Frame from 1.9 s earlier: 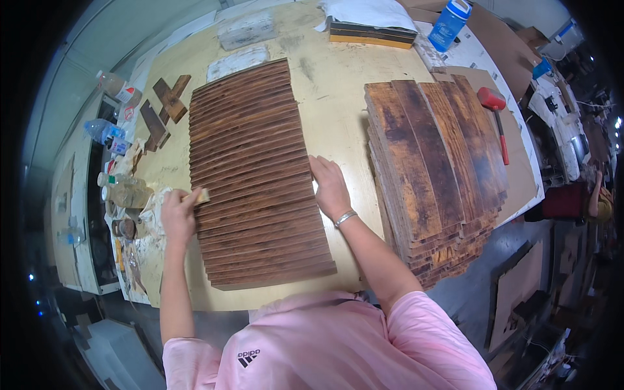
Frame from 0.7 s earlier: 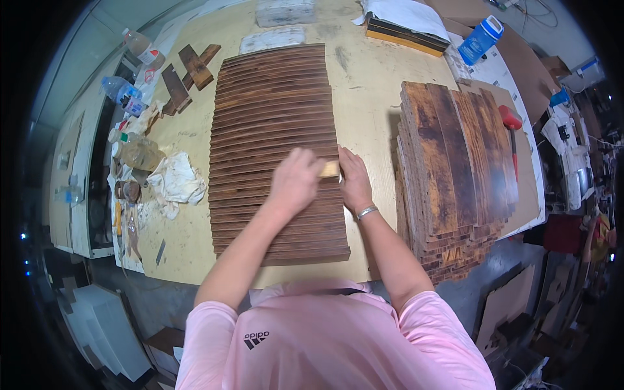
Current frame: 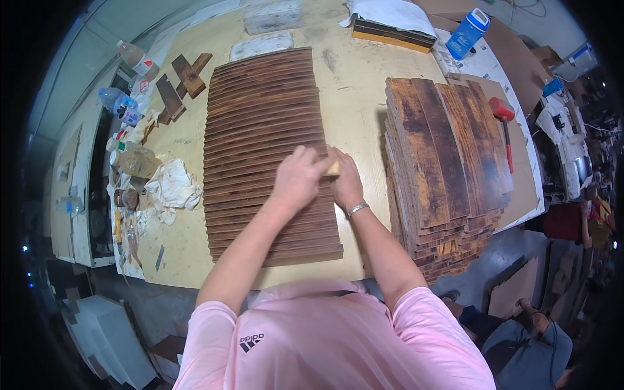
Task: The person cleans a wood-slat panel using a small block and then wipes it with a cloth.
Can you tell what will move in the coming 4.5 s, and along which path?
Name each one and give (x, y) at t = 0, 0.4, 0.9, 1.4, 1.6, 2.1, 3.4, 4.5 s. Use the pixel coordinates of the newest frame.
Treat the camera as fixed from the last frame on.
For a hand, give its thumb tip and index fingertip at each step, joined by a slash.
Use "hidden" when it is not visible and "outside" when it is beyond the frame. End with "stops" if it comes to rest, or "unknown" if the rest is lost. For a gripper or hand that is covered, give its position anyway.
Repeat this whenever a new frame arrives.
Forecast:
small yellow block: (332, 169) (306, 179) (256, 182) (250, 175) (245, 185) (226, 184) (304, 84) (323, 81)
left hand: (318, 171)/(330, 159) (290, 182)/(303, 170) (245, 187)/(253, 174) (239, 187)/(239, 171) (237, 195)/(240, 180) (219, 195)/(217, 181) (298, 96)/(298, 77) (316, 89)/(322, 78)
right hand: (336, 173)/(329, 146) (335, 173)/(328, 146) (335, 170)/(328, 146) (339, 168)/(330, 146) (340, 168)/(331, 145) (342, 169)/(334, 147) (351, 177)/(343, 152) (345, 130)/(332, 108)

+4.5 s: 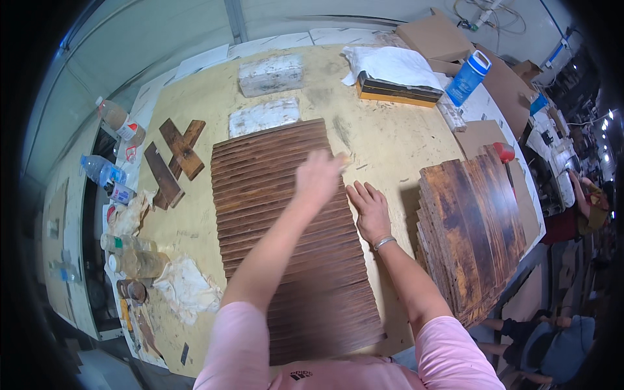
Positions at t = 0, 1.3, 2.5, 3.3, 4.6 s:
small yellow block: (341, 161) (242, 170) (322, 140) (201, 194) (180, 291)
left hand: (334, 170)/(340, 157) (234, 181)/(233, 165) (313, 146)/(321, 135) (199, 201)/(198, 188) (182, 299)/(179, 291)

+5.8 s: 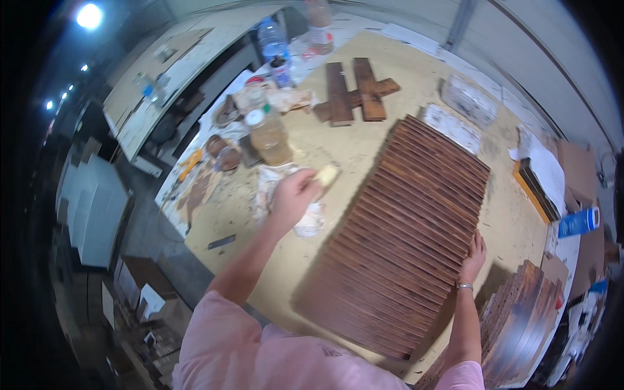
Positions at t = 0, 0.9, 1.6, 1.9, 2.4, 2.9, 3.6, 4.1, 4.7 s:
small yellow block: (326, 176) (210, 195) (210, 195) (210, 195) (210, 195) (210, 195) (210, 195) (206, 211) (217, 185)
stained white cloth: (285, 200) (288, 189) (378, 317) (355, 312) (331, 283) (303, 279) (302, 266) (289, 253) (289, 253)
left hand: (316, 183)/(315, 175) (300, 197)/(298, 176) (379, 309)/(402, 307) (352, 313)/(371, 311) (315, 290)/(338, 292) (287, 284)/(309, 284) (277, 272)/(298, 260) (209, 221)/(208, 217) (217, 196)/(212, 188)
right hand: (469, 253)/(472, 231) (394, 355)/(434, 327) (382, 343)/(424, 320) (378, 340)/(425, 320) (378, 340)/(426, 321) (377, 340)/(424, 320) (380, 340)/(426, 321) stops

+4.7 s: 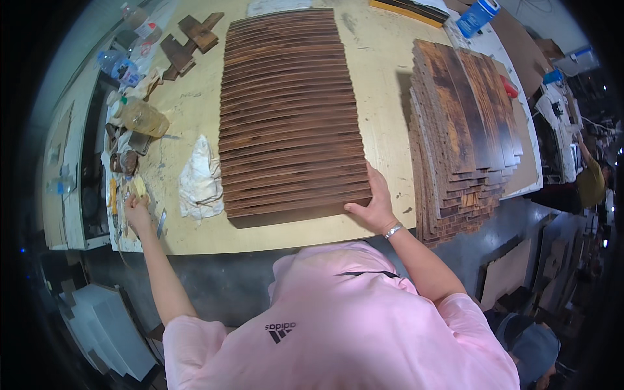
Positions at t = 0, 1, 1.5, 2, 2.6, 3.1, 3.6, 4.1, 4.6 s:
small yellow block: (138, 186) (352, 190) (313, 196) (265, 203) (153, 193) (136, 197) stops
stained white cloth: (201, 181) (201, 181) (201, 181) (201, 181) (201, 181) (201, 181) (339, 168) (333, 190) (277, 172)
left hand: (145, 195)/(139, 194) (322, 199)/(339, 179) (286, 207)/(296, 189) (241, 212)/(251, 196) (158, 202)/(154, 198) (186, 178)/(174, 161) (328, 189)/(353, 168) (334, 206)/(353, 192) (261, 201)/(284, 183)
right hand: (347, 206)/(365, 160) (341, 209)/(365, 162) (340, 208)/(364, 163) (343, 210)/(368, 160) (349, 210)/(372, 162) (354, 211)/(378, 166) (341, 208)/(360, 163) (340, 207)/(356, 162) (339, 209)/(365, 159)

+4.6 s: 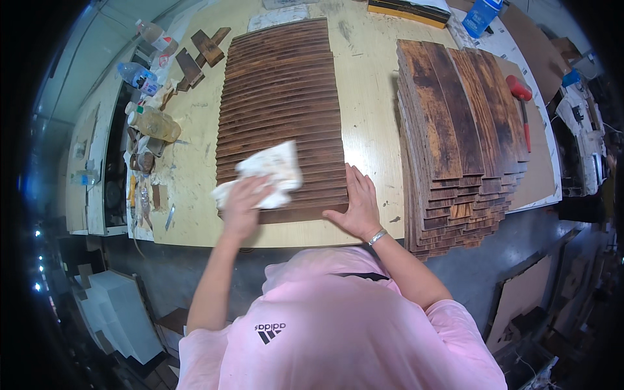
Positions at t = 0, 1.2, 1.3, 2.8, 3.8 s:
stained white cloth: (265, 177) (301, 167) (290, 168) (257, 190) (253, 181)
left hand: (252, 204)/(272, 188) (327, 173)/(324, 169) (314, 175)/(310, 170) (259, 214)/(267, 198) (263, 188)/(271, 169)

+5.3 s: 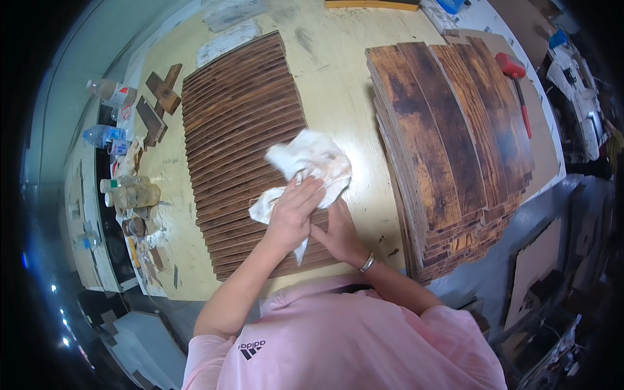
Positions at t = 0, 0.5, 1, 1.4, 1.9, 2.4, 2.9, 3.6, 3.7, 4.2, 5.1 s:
small yellow block: (150, 259) (150, 259) (150, 259) (150, 259) (150, 259) (155, 259) (151, 242) (311, 170) (302, 182) (309, 175) (273, 193)
stained white cloth: (306, 177) (292, 184) (203, 240) (240, 189) (188, 215) (185, 240) stops
left hand: (297, 210)/(317, 192) (290, 216)/(310, 196) (197, 228)/(202, 221) (264, 200)/(270, 183) (205, 226)/(204, 215) (164, 265)/(162, 263) (159, 245)/(154, 241) (289, 175)/(297, 161) (283, 183)/(292, 171) (291, 185)/(301, 167) (258, 199)/(263, 183)
right hand: (310, 226)/(325, 187) (311, 223)/(329, 181) (307, 197)/(327, 161) (308, 196)/(328, 160) (308, 195)/(325, 160) (324, 190)/(334, 158) (313, 210)/(335, 169) (302, 211)/(329, 172) stops

